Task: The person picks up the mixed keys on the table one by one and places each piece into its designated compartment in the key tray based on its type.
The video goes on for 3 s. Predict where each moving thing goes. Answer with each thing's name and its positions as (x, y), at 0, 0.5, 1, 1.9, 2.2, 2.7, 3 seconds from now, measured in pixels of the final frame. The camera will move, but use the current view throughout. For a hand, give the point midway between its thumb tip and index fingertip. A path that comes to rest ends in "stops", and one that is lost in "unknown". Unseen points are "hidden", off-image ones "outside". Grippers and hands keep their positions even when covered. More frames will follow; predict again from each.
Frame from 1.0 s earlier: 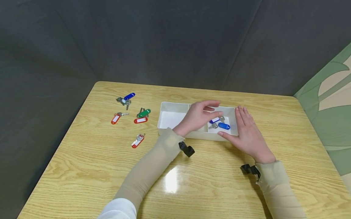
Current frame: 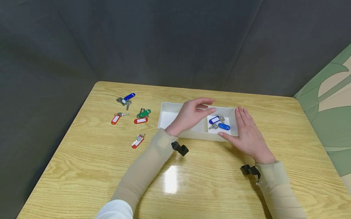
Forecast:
left hand: (219, 105) (209, 103) (197, 97) (177, 93) (172, 92) (163, 92) (156, 92)

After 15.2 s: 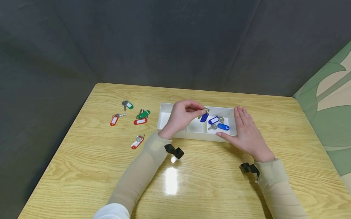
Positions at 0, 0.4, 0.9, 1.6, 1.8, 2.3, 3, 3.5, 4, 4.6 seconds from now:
key with dark blue tag: (205, 116) (211, 114) (218, 117) (217, 127) stops
left hand: (209, 110) (216, 108) (223, 110) (223, 106) (223, 106) (221, 104) (213, 99) (204, 95) (193, 93) (183, 93)

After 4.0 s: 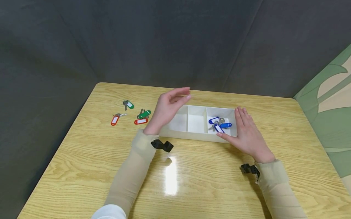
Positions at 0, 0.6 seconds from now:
left hand: (194, 93) (184, 93)

